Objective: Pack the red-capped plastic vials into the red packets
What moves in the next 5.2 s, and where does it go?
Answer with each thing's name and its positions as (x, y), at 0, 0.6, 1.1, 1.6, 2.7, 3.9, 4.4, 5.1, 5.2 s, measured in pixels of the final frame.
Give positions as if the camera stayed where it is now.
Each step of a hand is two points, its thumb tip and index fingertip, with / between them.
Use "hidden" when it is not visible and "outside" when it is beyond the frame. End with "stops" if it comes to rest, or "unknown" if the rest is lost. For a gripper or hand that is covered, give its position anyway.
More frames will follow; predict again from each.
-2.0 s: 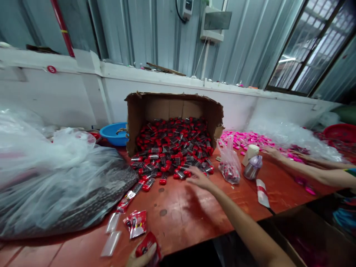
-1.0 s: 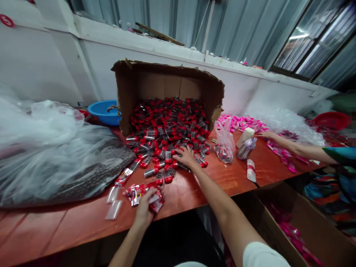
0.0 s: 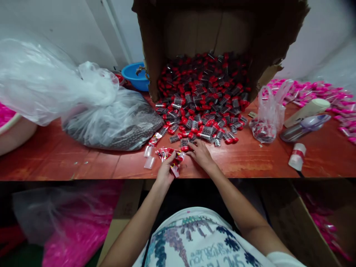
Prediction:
bunch of red packets: (176, 164) (175, 170) (178, 172) hidden (175, 167) (177, 167) (179, 169) stops
red-capped plastic vial: hidden (195, 160) (194, 168) (193, 167) (192, 172) (193, 171) stops
left hand: (176, 153)/(175, 153) (176, 159)/(175, 159) (179, 160)/(178, 160) unknown
right hand: (189, 152)/(188, 145) (198, 161)/(195, 159) (197, 167)/(192, 166) (197, 168)/(192, 167) (194, 172)/(190, 167) (196, 176)/(192, 168) (198, 173)/(193, 169) (199, 170)/(194, 167) (199, 170)/(193, 167)

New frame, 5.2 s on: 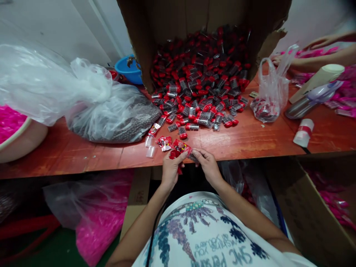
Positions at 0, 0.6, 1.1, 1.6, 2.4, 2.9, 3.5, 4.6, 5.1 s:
left hand: (187, 153)/(183, 153) (183, 151)/(181, 153) (180, 151)/(179, 154) (179, 152)/(178, 155) (186, 155)/(182, 153) stops
right hand: (194, 152)/(190, 151) (196, 154)/(191, 150) (195, 154)/(191, 152) (195, 156)/(191, 153) (193, 156)/(190, 152) (194, 157)/(191, 153) (195, 154)/(192, 149) (192, 160)/(186, 157) (191, 161)/(185, 155)

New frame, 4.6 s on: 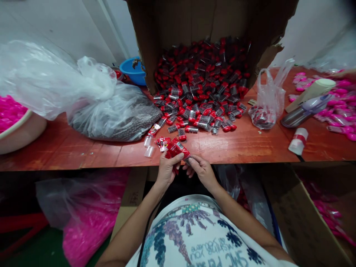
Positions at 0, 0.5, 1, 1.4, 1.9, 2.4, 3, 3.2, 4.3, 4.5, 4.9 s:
bunch of red packets: (172, 152) (171, 153) (171, 152) (173, 153) (174, 151) (175, 152) (178, 154) (176, 152) (170, 150) (174, 151) (182, 153)
red-capped plastic vial: (187, 158) (188, 158) (189, 158) (188, 157) (188, 157) (190, 154) (191, 156) (191, 153) (196, 145) (199, 145) (208, 146)
red printed packet: (180, 148) (179, 150) (178, 149) (181, 148) (182, 147) (181, 147) (183, 145) (181, 141) (186, 137) (191, 144) (195, 145)
left hand: (183, 154)/(177, 153) (184, 155)/(179, 148) (184, 154)/(178, 153) (185, 155)/(180, 154) (188, 154)/(181, 155) (186, 152)/(181, 152) (187, 152)/(185, 154) (184, 148)/(183, 150) (178, 143)/(179, 140) (182, 142)/(184, 142) (191, 148)/(189, 145)
right hand: (191, 160)/(184, 157) (189, 162)/(184, 155) (188, 163)/(183, 155) (188, 162)/(183, 160) (189, 161)/(184, 157) (192, 158)/(188, 151) (192, 159)/(193, 156) (191, 158)/(192, 151) (196, 150)/(197, 141) (200, 151)/(201, 142) (210, 150)/(210, 143)

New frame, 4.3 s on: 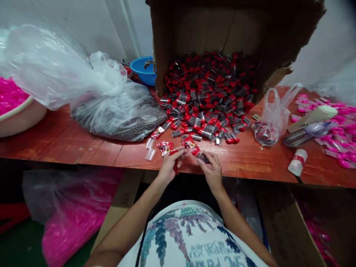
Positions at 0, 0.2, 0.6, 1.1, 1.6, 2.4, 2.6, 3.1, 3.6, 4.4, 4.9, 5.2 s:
bunch of red packets: (175, 156) (178, 158) (184, 161) (185, 163) (191, 163) (186, 161) (185, 162) (179, 162) (183, 164) (185, 161) stops
red-capped plastic vial: (201, 155) (204, 155) (212, 157) (219, 157) (222, 159) (222, 159) (222, 159) (222, 159) (222, 159) (216, 160) (205, 164) (204, 166)
red printed packet: (191, 145) (195, 152) (199, 154) stops
left hand: (184, 151)/(184, 148) (187, 150)/(188, 150) (194, 156)/(192, 153) (194, 155)/(194, 155) (193, 155)/(193, 148) (192, 159)/(192, 156) (192, 162)/(190, 160) (188, 159)/(184, 159) (188, 158)/(187, 158) (189, 153)/(189, 154) (191, 154)/(191, 155) (192, 154)/(191, 155)
right hand: (201, 160)/(202, 151) (204, 161)/(206, 152) (213, 161)/(214, 154) (225, 159)/(221, 157) (191, 168)/(193, 159) (195, 163)/(196, 158) (196, 165)/(194, 159) (201, 162)/(201, 157) (210, 160)/(207, 155) (216, 164)/(213, 158) (204, 168)/(202, 163) (203, 170)/(201, 164)

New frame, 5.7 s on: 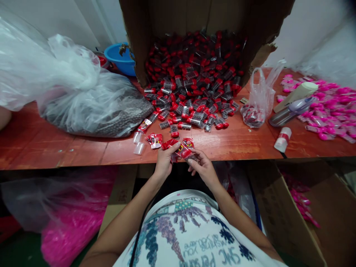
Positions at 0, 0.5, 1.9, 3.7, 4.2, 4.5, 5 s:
left hand: (180, 144)/(178, 144) (180, 143)/(178, 143) (185, 152)/(181, 150) unknown

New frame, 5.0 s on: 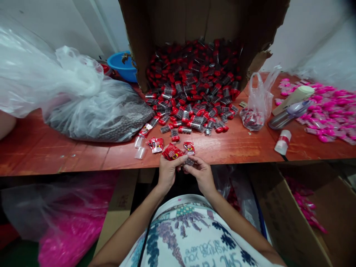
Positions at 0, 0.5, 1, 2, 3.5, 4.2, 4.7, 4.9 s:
bunch of red packets: (170, 153) (172, 152) (177, 154) (168, 159) (160, 150) (164, 147) (167, 146) (170, 148)
red-capped plastic vial: (187, 159) (190, 156) (190, 156) (224, 147) stops
red printed packet: (177, 154) (182, 150) (186, 152) (224, 148) stops
red-capped plastic vial: (175, 136) (175, 136) (175, 136) (175, 136) (179, 153) (183, 154) (185, 154) (186, 152)
left hand: (186, 156)/(179, 150) (188, 156)/(183, 156) (191, 159)/(188, 159) (173, 150)/(173, 150) (171, 149)/(168, 148) (180, 152)/(174, 147) (183, 150)/(178, 148) (184, 152)/(179, 150)
right hand: (186, 166)/(187, 156) (190, 164)/(194, 156) (188, 164)/(190, 155) (179, 154)/(172, 153) (178, 158)/(178, 150) (182, 157)/(182, 152) (184, 158)/(185, 148) (186, 157)/(187, 149)

